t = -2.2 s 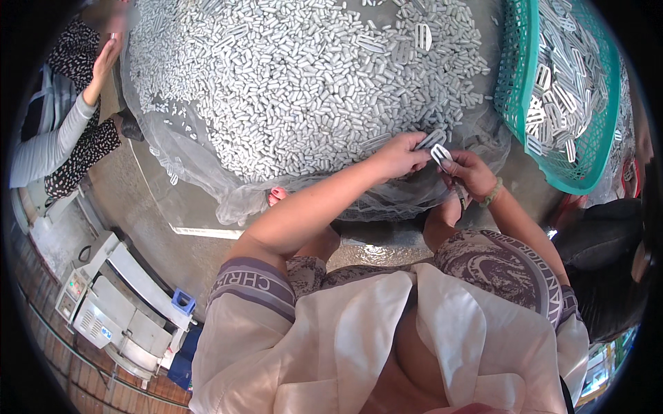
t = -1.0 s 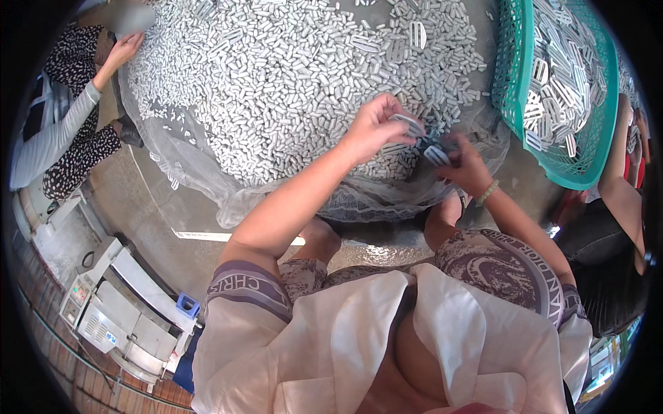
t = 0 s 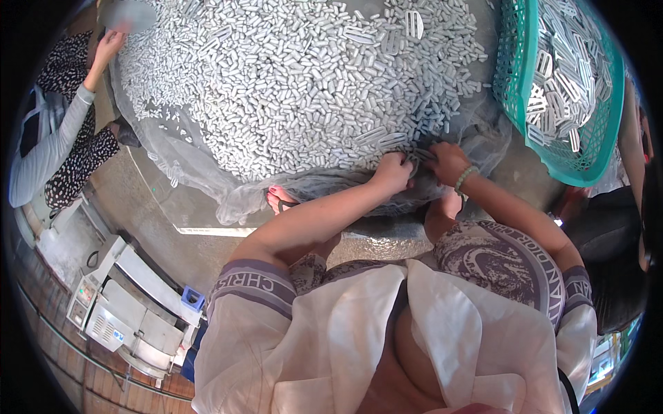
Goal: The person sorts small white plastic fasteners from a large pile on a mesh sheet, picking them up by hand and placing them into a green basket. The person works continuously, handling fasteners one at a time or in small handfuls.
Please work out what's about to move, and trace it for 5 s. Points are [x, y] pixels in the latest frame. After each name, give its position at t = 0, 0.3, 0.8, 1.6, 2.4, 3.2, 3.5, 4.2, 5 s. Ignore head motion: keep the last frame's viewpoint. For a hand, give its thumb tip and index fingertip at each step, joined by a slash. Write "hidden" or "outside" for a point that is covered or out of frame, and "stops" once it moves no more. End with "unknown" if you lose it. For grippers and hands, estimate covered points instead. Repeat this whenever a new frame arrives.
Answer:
small bunch of white slotted fasteners: [424, 155] [425, 157] [431, 147] [435, 118] [414, 14] [591, 70] hidden hidden hidden
small stack of white slotted fasteners: [409, 164] [412, 160] [390, 153] [370, 29] [389, 34] outside hidden hidden hidden
white slotted fastener: [413, 25] [413, 25] [413, 25] [413, 25] outside hidden hidden hidden hidden
left hand: [413, 162]/[414, 168] [415, 160]/[414, 164] [390, 161]/[382, 155] [381, 41]/[376, 33] [396, 52]/[374, 29] [441, 6]/outside [518, 8]/outside [307, 73]/[303, 57] [310, 81]/[305, 59]
right hand: [427, 163]/[432, 160] [430, 165]/[432, 160] [431, 157]/[431, 147] [430, 129]/[420, 112] [411, 33]/[426, 14] [574, 54]/[591, 48] unknown

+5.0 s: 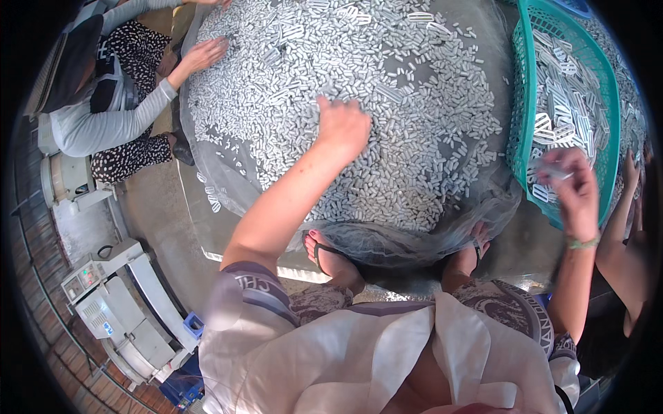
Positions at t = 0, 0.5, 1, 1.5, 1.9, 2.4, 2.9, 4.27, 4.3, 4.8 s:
white slotted fastener: [549, 171] [459, 162] [458, 155] [468, 152] [559, 136] hidden hidden hidden hidden hidden
few white slotted fasteners: [388, 93] [428, 122] [443, 149] [445, 146] hidden hidden hidden hidden hidden hidden
handful of white slotted fasteners: [428, 22] [428, 22] [428, 22] [428, 22] [428, 22] [428, 22] [428, 22] [419, 49] [421, 51] [440, 86]
left hand: [358, 143]/[355, 124] [427, 124]/[421, 126] [444, 153]/[437, 155] [447, 151]/[444, 159] [383, 186]/[385, 184] [408, 129]/[412, 121] [321, 133]/[325, 128] [422, 54]/[418, 48] [420, 51]/[417, 45] [444, 81]/[445, 83]
right hand: [553, 177]/[561, 167] [460, 168]/[466, 158] [456, 162]/[460, 161] [471, 159]/[474, 147] [550, 144]/[558, 129] [573, 138]/[577, 132] [577, 157]/[585, 150] [486, 124]/[494, 120] [479, 123]/[487, 120] [494, 112]/[496, 105]

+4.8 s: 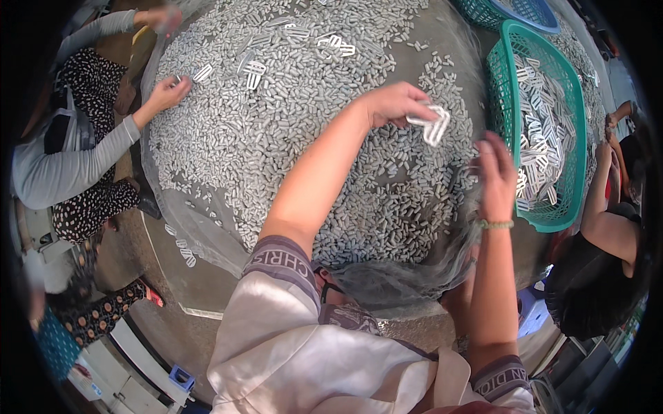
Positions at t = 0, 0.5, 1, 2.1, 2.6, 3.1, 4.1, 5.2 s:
handful of white slotted fasteners: [432, 122] [433, 154] [434, 175] [424, 189] [413, 194] [421, 198] [411, 196] [497, 155]
left hand: [437, 118]/[434, 118] [433, 145]/[436, 143] [434, 165]/[434, 164] [402, 160]/[399, 151] [406, 194]/[396, 189] [412, 194]/[406, 191] [405, 194]/[396, 192] [329, 34]/[309, 16]
right hand: [485, 146]/[483, 136] [455, 147]/[447, 145] [450, 170]/[433, 170] [418, 195]/[423, 187] [410, 204]/[417, 198] [410, 201]/[416, 195] [405, 203]/[412, 193] [513, 145]/[501, 138]

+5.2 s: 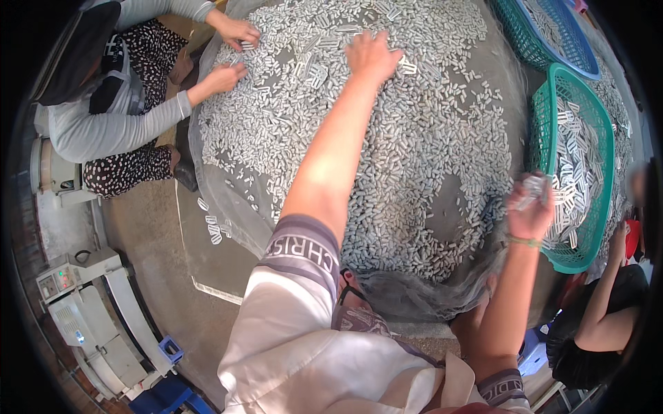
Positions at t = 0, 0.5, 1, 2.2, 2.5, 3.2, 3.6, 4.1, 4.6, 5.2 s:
bunch of white slotted fasteners: hidden [455, 191] [440, 207] [452, 198] [498, 204] [489, 218] [481, 235] [487, 231] [499, 203] [588, 207]
left hand: [401, 52]/[385, 32] [446, 178]/[455, 162] [430, 192]/[426, 175] [455, 181]/[454, 181] [429, 207]/[423, 190] [445, 204]/[453, 194] [438, 218]/[450, 208] [442, 231]/[452, 220] [595, 153]/[591, 107] [546, 183]/[547, 175]
right hand: [547, 184]/[538, 175] [585, 212]/[595, 205] [454, 208]/[456, 187] [459, 197]/[452, 195] [504, 194]/[497, 193] [488, 208]/[485, 210] [477, 219]/[473, 222] [487, 216]/[482, 216] [503, 197]/[493, 193] [587, 211]/[583, 200]

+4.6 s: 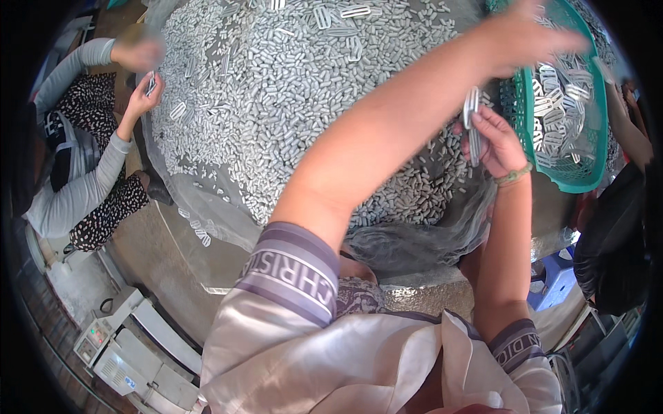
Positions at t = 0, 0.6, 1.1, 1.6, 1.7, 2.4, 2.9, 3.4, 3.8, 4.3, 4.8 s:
bunch of white slotted fasteners: [473, 124] [584, 114] hidden hidden hidden hidden hidden hidden hidden hidden hidden
few white slotted fasteners: hidden [538, 93] [503, 30] [412, 145] [413, 153] [417, 154] [417, 141] [426, 128] [453, 120] [586, 126] hidden
white slotted fastener: [355, 12] [355, 12] [355, 12] [355, 12] [355, 12] [355, 12] [355, 12] [355, 12] [355, 12] [414, 28] [386, 52]
left hand: [578, 44]/outside [526, 91]/[525, 81] [503, 39]/[493, 29] [414, 149]/[407, 153] [412, 155]/[404, 152] [413, 161]/[408, 160] [412, 147]/[405, 148] [422, 138]/[420, 140] [460, 124]/[447, 104] [428, 57]/[409, 33] [393, 35]/[380, 21]
right hand: [476, 116]/[463, 114] [584, 119]/[577, 106] [515, 91]/[510, 90] [423, 168]/[423, 173] [422, 169]/[422, 174] [422, 169]/[427, 167] [416, 153]/[416, 155] [429, 123]/[419, 116] [456, 102]/[445, 92] [593, 123]/[592, 111] [497, 81]/[499, 72]

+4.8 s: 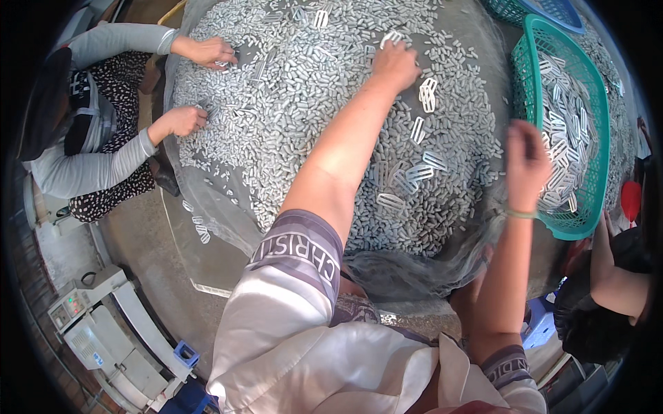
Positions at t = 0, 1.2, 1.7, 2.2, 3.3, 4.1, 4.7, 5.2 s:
white slotted fastener: [428, 94] [428, 94] [417, 131] [435, 129] hidden hidden hidden hidden
handful of white slotted fasteners: [427, 166] [432, 167] [448, 155] [472, 152] [566, 110] hidden hidden hidden
few white slotted fasteners: hidden hidden [408, 179] [408, 179] [409, 175] [456, 206] [469, 212] [463, 213]
left hand: [424, 73]/[414, 57] [419, 87]/[415, 62] [422, 132]/[417, 112] [423, 138]/[422, 121] [402, 174]/[409, 162] [383, 179]/[381, 162] [460, 207]/[456, 199] [458, 215]/[456, 209]
right hand: [512, 132]/[515, 125] [429, 177]/[440, 147] [447, 165]/[449, 162] [473, 154]/[463, 144] [568, 126]/[561, 120] [464, 214]/[458, 209] [475, 216]/[464, 212] [480, 217]/[471, 212]

